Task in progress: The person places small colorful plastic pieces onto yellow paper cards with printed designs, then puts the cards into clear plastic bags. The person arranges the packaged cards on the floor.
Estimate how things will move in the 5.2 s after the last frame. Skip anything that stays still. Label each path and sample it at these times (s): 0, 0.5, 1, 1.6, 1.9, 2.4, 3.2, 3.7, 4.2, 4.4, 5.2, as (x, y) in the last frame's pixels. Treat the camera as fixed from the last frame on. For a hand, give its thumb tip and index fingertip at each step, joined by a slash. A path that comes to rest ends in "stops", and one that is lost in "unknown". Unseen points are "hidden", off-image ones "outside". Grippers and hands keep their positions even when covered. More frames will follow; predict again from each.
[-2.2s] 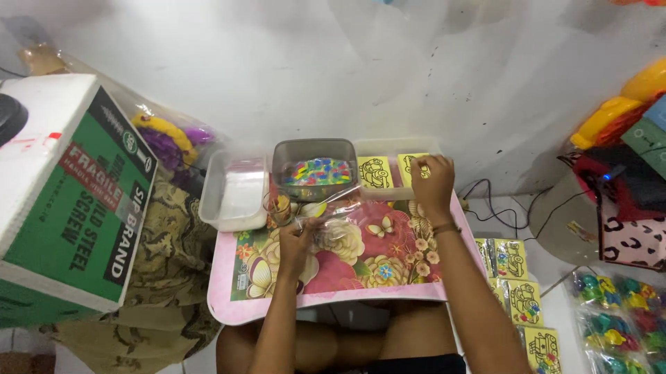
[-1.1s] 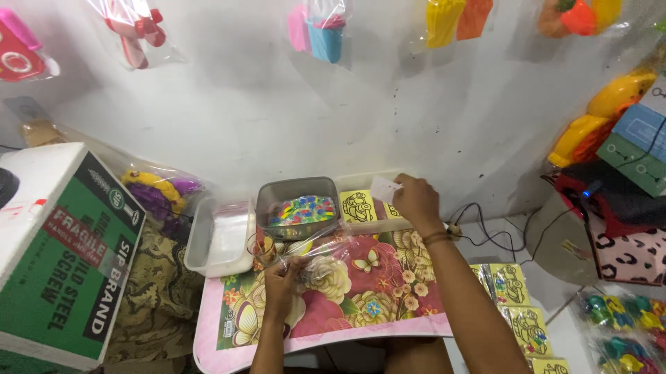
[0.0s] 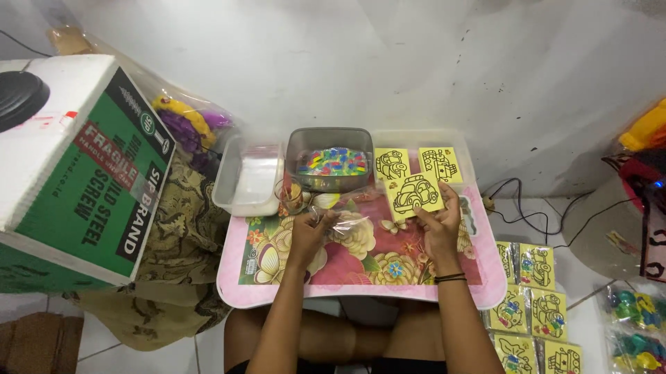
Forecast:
yellow card with car drawing: (414, 195) (410, 196) (410, 196) (402, 202) (394, 205) (386, 214) (369, 218) (352, 220) (344, 223) stops
clear plastic bag: (341, 220) (346, 214) (346, 214) (345, 214) (350, 220) (354, 223) (375, 214) (369, 218) (371, 220) stops
left hand: (342, 212)/(343, 221) (341, 214)/(345, 218) (338, 212)/(342, 212) (338, 211)/(341, 216) (345, 217)/(346, 218) (348, 222)/(354, 219) (346, 226)/(343, 209) stops
right hand: (418, 207)/(442, 185) (412, 210)/(438, 184) (415, 210)/(439, 185) (411, 211)/(431, 188) (400, 214)/(420, 189) (394, 217)/(414, 201) (402, 212)/(398, 204) (389, 224)/(380, 211) (384, 228)/(376, 217) (391, 221)/(383, 221) (377, 236)/(384, 233)

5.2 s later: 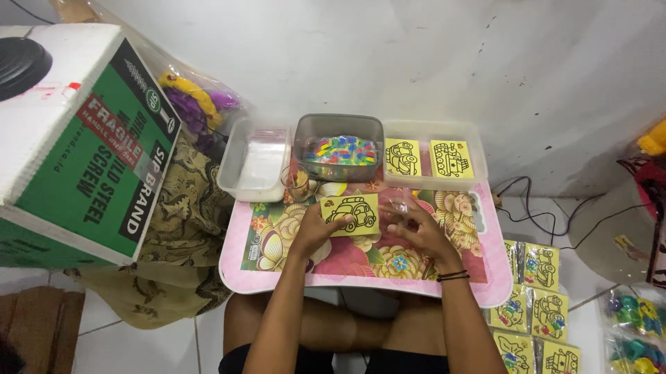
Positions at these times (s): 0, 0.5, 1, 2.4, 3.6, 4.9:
yellow card with car drawing: (351, 215) (348, 212) (344, 210) (343, 201) (340, 206) (356, 221)
clear plastic bag: (383, 210) (379, 211) (362, 207) (354, 201) (360, 203) (377, 217)
small packet of colorful pieces: hidden hidden hidden (322, 145) (388, 200) (364, 218)
left hand: (357, 220)/(348, 213) (355, 214)/(348, 213) (350, 211)/(343, 212) (345, 199)/(344, 197) (346, 204)/(339, 200) (360, 223)/(354, 218)
right hand: (385, 230)/(392, 227) (406, 213)/(403, 219) (419, 153)/(418, 161) (335, 140)/(326, 143) (396, 196)/(401, 192) (372, 223)/(372, 204)

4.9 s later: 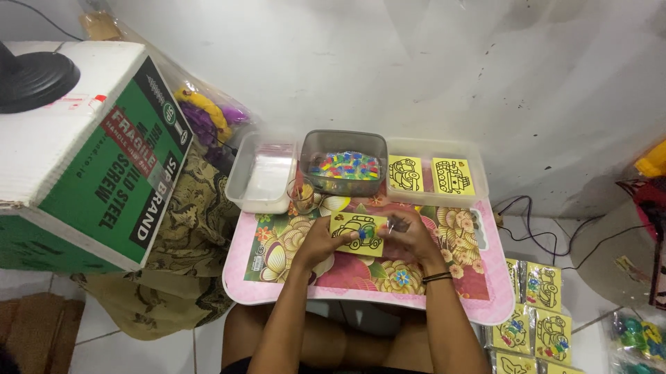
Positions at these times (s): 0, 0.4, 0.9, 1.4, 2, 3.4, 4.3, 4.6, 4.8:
small packet of colorful pieces: (366, 232) (364, 221) (362, 218) (361, 221) (357, 223) (356, 221) (355, 221) (354, 219) (345, 214)
left hand: (362, 236)/(357, 230) (361, 233)/(358, 231) (358, 225)/(359, 227) (361, 232)/(356, 236) (362, 232)/(364, 230) (355, 228)/(354, 235) (356, 230)/(350, 241) (360, 226)/(354, 238) (357, 219)/(352, 235)
right hand: (374, 236)/(375, 218) (373, 227)/(375, 226) (372, 227)/(377, 228) (370, 224)/(377, 226) (367, 227)/(372, 226) (371, 225)/(374, 219) (368, 221)/(377, 223) (377, 217)/(385, 221) (391, 209)/(391, 215)

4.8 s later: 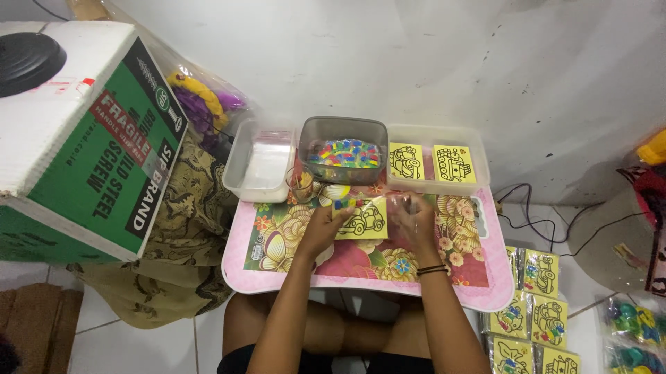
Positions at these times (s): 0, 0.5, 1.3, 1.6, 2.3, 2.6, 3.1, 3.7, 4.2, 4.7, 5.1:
clear plastic bag: (385, 215) (382, 216) (384, 213) (383, 213) (381, 211) (383, 210) (383, 208) (382, 207) (379, 209) (373, 211) (364, 220)
right hand: (391, 198)/(391, 205) (411, 199)/(380, 203) (391, 210)/(369, 197) (382, 210)/(374, 230) (406, 195)/(403, 208) (407, 196)/(408, 204) (423, 191)/(413, 193) (409, 195)/(406, 200) (399, 200)/(409, 203) (412, 193)/(419, 191) (335, 185)/(319, 173)

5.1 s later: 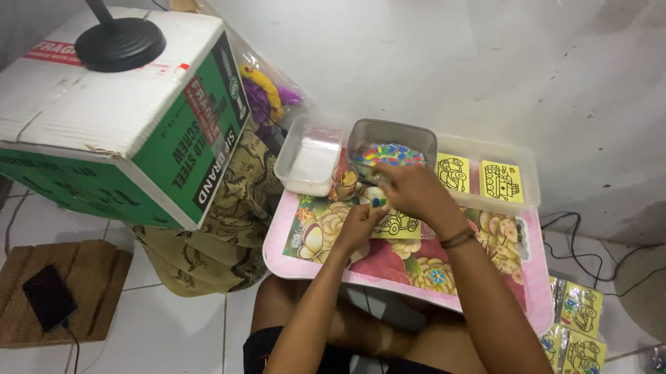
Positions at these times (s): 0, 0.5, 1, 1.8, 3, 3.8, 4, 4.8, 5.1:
small wooden stick: hidden hidden hidden hidden hidden hidden hidden (350, 172) (401, 170)
right hand: (383, 186)/(369, 173) (349, 190)/(345, 183) (359, 192)/(357, 184) (354, 183)/(355, 182) (360, 174)/(354, 174) (352, 182)/(347, 183) (352, 181)/(347, 183) (352, 172)/(353, 173) (403, 170)/(401, 168)

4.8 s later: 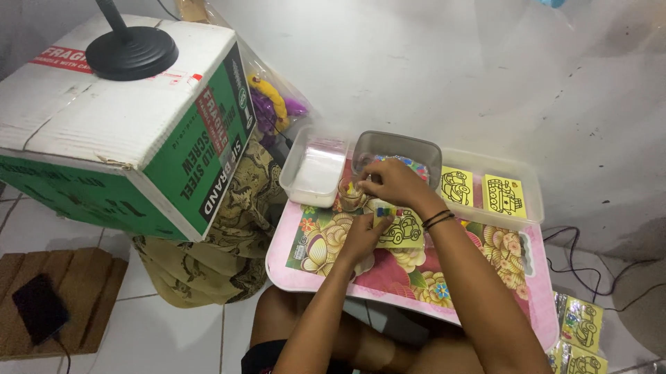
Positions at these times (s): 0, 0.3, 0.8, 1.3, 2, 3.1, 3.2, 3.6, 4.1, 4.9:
clear plastic bag: (411, 232) (415, 229) (428, 229) stops
small wooden stick: (359, 185) (412, 185) (519, 228) (486, 232) (479, 233) (482, 237) (483, 237) (481, 239) stops
right hand: (362, 186)/(362, 186) (414, 185)/(412, 182) (513, 231)/(514, 230) (481, 240)/(483, 239) (481, 234)/(483, 236) (486, 246)/(483, 239) (488, 247)/(484, 240) (478, 249)/(479, 244) (491, 247)/(483, 243) (483, 248)/(474, 241)

